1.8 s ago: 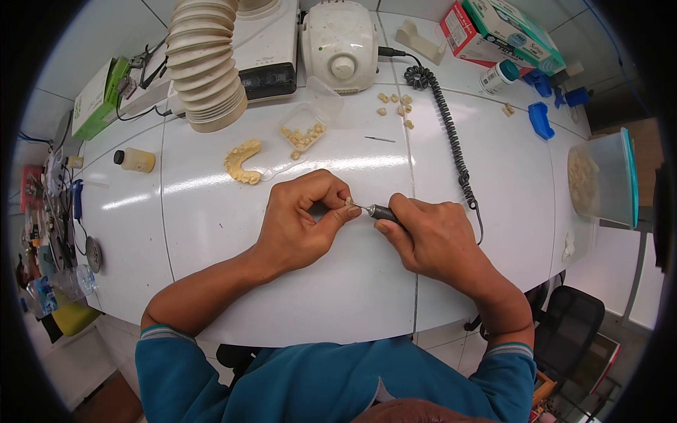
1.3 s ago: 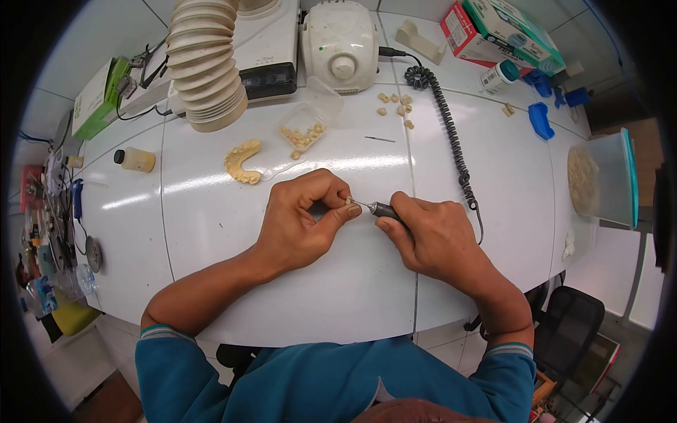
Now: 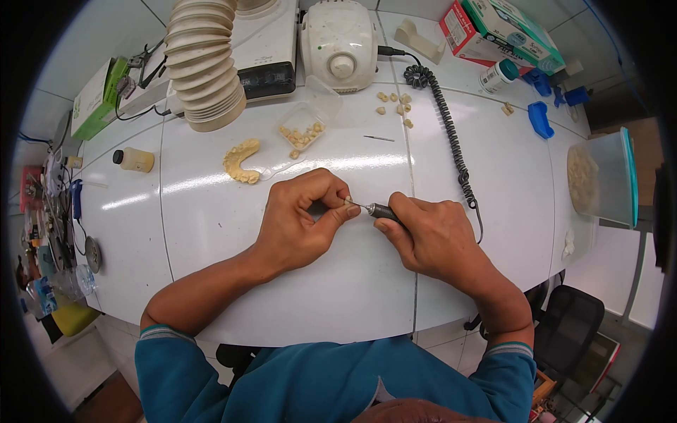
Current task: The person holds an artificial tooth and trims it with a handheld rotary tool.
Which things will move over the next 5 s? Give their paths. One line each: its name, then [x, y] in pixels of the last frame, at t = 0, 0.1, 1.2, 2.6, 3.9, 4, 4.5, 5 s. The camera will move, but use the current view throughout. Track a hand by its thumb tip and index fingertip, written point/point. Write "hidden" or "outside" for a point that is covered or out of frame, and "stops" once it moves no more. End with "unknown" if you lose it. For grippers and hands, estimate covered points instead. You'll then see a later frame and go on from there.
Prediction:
small cream artificial tooth: [348, 200] [348, 201] [351, 189] [376, 219] [366, 208] [362, 203] [381, 239] [377, 237]
black rotary handpiece with coiled cord: [387, 214] [388, 210] [417, 194] [422, 231] [414, 211] [415, 207] [417, 249] [408, 248]
left hand: [350, 213]/[327, 214] [350, 213]/[327, 214] [355, 195]/[343, 186] [370, 221]/[370, 208] [362, 215]/[363, 206] [359, 211]/[358, 206] [371, 246]/[372, 242] [369, 247]/[370, 240]
right hand: [378, 224]/[403, 219] [378, 224]/[403, 219] [404, 202]/[420, 200] [395, 234]/[405, 219] [393, 223]/[415, 211] [393, 220]/[414, 209] [396, 248]/[392, 242] [392, 246]/[387, 242]

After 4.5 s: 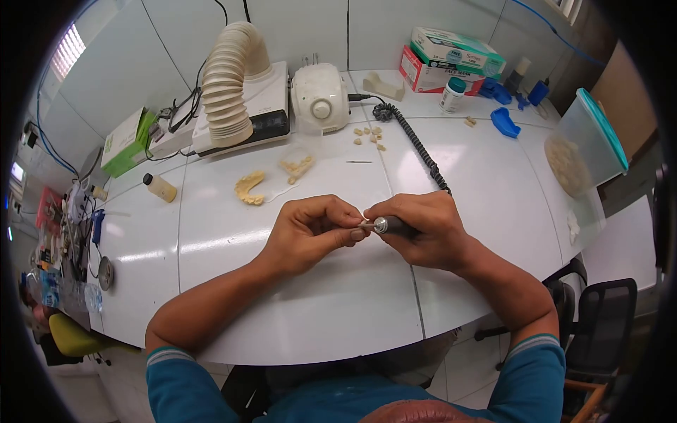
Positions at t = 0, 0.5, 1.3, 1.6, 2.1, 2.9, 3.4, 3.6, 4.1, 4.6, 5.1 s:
small cream artificial tooth: [363, 224] [361, 227] [346, 205] stops
black rotary handpiece with coiled cord: [396, 225] [390, 230] [386, 201] [382, 205] stops
left hand: [355, 233]/[356, 228] [355, 237]/[355, 231] [341, 214]/[338, 211] stops
right hand: [378, 231]/[369, 218] [377, 235]/[368, 224] [379, 208]/[399, 207] [377, 211]/[397, 211] stops

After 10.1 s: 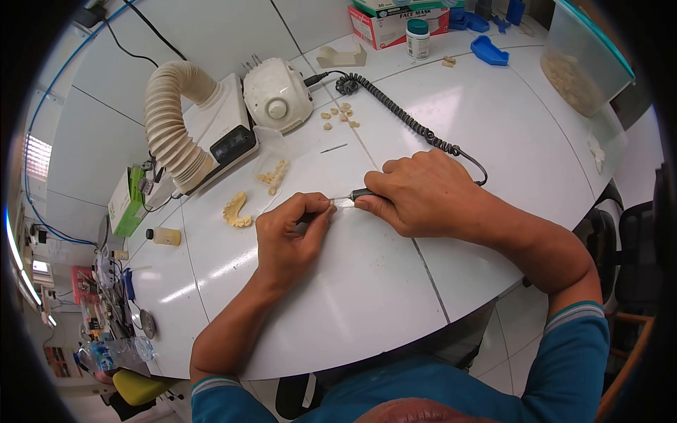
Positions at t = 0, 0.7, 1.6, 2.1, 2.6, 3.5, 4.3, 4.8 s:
small cream artificial tooth: [332, 202] [332, 203] [331, 201] [331, 201] [319, 197] [319, 204] [316, 200] [316, 199]
black rotary handpiece with coiled cord: [367, 195] [367, 195] [367, 194] [367, 193] [383, 156] stops
left hand: [326, 211]/[325, 208] [328, 212]/[325, 208] [329, 211]/[322, 217] [330, 209]/[320, 221] [318, 206]/[317, 182] [322, 216]/[313, 203] stops
right hand: [366, 204]/[393, 197] [366, 202]/[394, 197] [365, 202]/[393, 196] [365, 203]/[389, 197] [367, 163]/[393, 161] stops

